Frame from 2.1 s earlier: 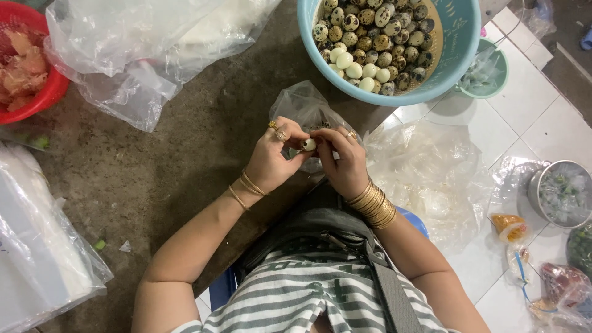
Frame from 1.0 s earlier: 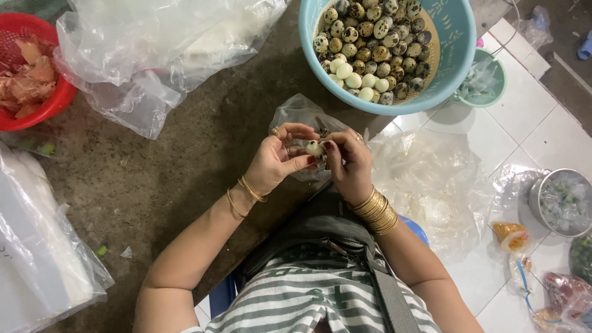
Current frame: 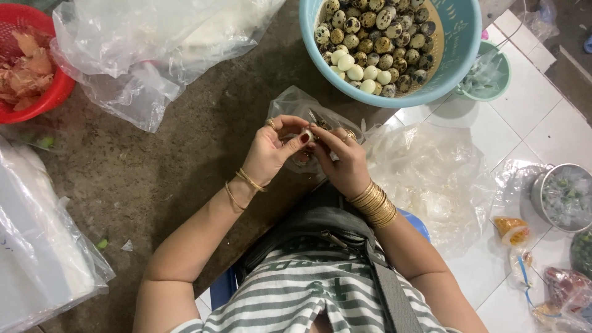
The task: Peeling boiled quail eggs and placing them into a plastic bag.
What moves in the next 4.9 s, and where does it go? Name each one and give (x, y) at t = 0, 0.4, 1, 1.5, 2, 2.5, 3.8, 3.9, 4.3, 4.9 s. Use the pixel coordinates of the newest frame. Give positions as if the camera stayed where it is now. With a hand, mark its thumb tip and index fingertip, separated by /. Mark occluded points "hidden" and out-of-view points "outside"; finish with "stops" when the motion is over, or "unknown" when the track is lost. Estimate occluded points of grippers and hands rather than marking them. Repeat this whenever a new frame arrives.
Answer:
quail egg: (308, 137) (307, 136) (303, 135) (303, 132) (308, 136) (311, 142) (329, 95) (349, 64) (351, 55) (355, 44)
left hand: (310, 136)/(310, 124) (309, 138)/(307, 126) (305, 135)/(304, 126) (297, 124)/(301, 120) (304, 130)/(309, 127) (307, 136)/(312, 128) (334, 104)/(330, 83) (352, 71)/(352, 50) (383, 39)/(378, 37) (345, 28)/(351, 16)
right hand: (313, 142)/(311, 130) (325, 135)/(316, 132) (310, 140)/(310, 124) (309, 140)/(309, 122) (319, 135)/(310, 125) (323, 135)/(313, 130) (323, 139)/(326, 133) (329, 138)/(337, 127) (331, 138)/(326, 128) (342, 133)/(340, 122)

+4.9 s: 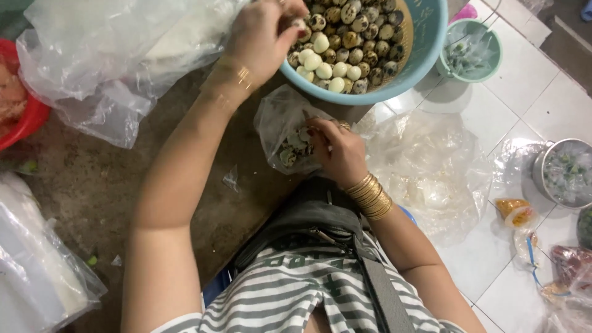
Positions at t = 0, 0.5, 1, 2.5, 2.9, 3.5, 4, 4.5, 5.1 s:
quail egg: (298, 24) (287, 139) (289, 145) (293, 144) (292, 144) (296, 153) (294, 148) (289, 141) (293, 147)
left hand: (302, 28)/(305, 15) (289, 145)/(289, 128) (295, 156)/(294, 136) (295, 156)/(293, 133) (301, 155)/(289, 137) (300, 165)/(297, 130) (297, 161)/(290, 123) (288, 143)/(284, 132) (287, 146)/(291, 135)
right hand: (314, 133)/(310, 123) (299, 143)/(292, 139) (299, 144)/(297, 142) (306, 130)/(301, 126) (301, 140)/(291, 135) (316, 123)/(308, 122) (306, 135)/(302, 135) (298, 141)/(290, 131) (311, 121)/(306, 123)

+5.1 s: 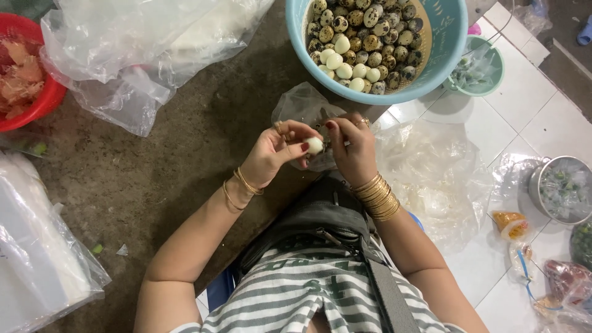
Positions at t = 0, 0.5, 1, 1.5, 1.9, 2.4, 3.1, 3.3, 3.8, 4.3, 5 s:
quail egg: (314, 145) (311, 136) (312, 138) (307, 131) (309, 139) (304, 131) (307, 134) (311, 122) (336, 76) stops
quail egg: hidden hidden hidden hidden hidden hidden hidden hidden hidden (378, 4) (269, 127)
left hand: (309, 144)/(313, 133) (307, 134)/(306, 125) (308, 136)/(309, 127) (307, 133)/(305, 121) (308, 136)/(309, 130) (299, 128)/(305, 124) (307, 138)/(307, 121) (315, 130)/(310, 109) (366, 38)/(358, 44) (382, 8)/outside (271, 132)/(271, 122)
right hand: (332, 121)/(327, 122) (324, 133)/(316, 124) (330, 128)/(320, 128) (316, 134)/(316, 126) (332, 123)/(323, 124) (317, 133)/(308, 125) (336, 122)/(326, 119) (324, 131)/(321, 122) (324, 141)/(317, 130) (331, 140)/(331, 132) (325, 135)/(321, 132)

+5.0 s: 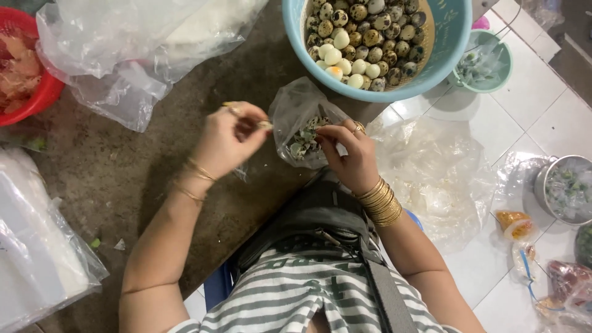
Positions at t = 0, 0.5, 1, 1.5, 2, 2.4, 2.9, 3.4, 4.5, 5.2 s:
quail egg: (265, 125) (311, 131) (310, 139) (311, 131) (315, 136) (310, 127) (312, 133) (312, 133) (311, 129) (307, 132)
left hand: (266, 130)/(266, 120) (310, 141)/(310, 118) (313, 149)/(314, 130) (309, 141)/(312, 125) (311, 145)/(315, 129) (304, 138)/(310, 118) (311, 143)/(303, 94) (315, 141)/(310, 120) (309, 126)/(306, 118) (310, 131)/(308, 113)
right hand: (321, 134)/(317, 131) (323, 135)/(318, 132) (324, 133)/(319, 132) (324, 128)/(328, 122) (331, 123)/(320, 122) (327, 124)/(318, 116) (321, 125)/(313, 124) (328, 123)/(320, 130) (324, 124)/(318, 122) (325, 123)/(317, 128)

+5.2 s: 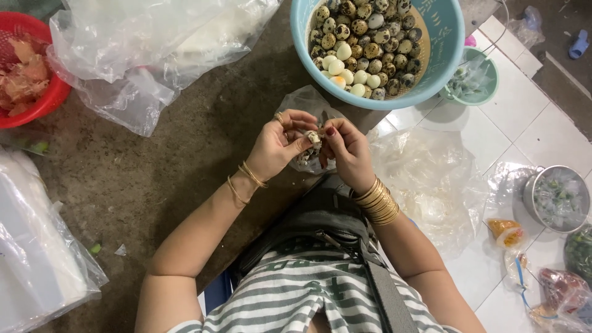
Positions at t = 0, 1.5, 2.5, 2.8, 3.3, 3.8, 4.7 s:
quail egg: (312, 138) (308, 135) hidden hidden (341, 46) stops
quail egg: hidden hidden hidden (374, 37) (322, 139) (316, 145) (319, 137)
left hand: (316, 137)/(314, 119) (313, 138)/(312, 112) (366, 50)/(370, 40) (373, 40)/(373, 33) (321, 138)/(328, 130) (323, 159)/(328, 140) (316, 146)/(321, 131)
right hand: (330, 129)/(323, 134) (333, 125)/(326, 123) (329, 140)/(326, 134) (333, 141)/(328, 132) (333, 139)/(326, 137) (328, 144)/(325, 143) (328, 132)/(321, 128)

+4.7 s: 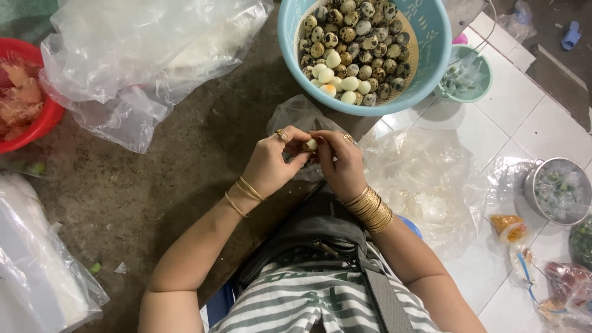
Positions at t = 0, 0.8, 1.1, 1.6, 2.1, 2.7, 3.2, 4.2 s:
left hand: (308, 154)/(312, 139) (310, 149)/(306, 139) (311, 149)/(311, 129) (316, 154)/(309, 127) (315, 155)/(310, 126) (306, 146)/(303, 128) (307, 152)/(307, 130) (363, 42)/(365, 35)
right hand: (320, 139)/(312, 135) (317, 138)/(309, 132) (337, 129)/(327, 127) (319, 140)/(311, 135) (326, 139)/(316, 144) (312, 147)/(312, 136) (331, 133)/(324, 131) (306, 153)/(323, 152)

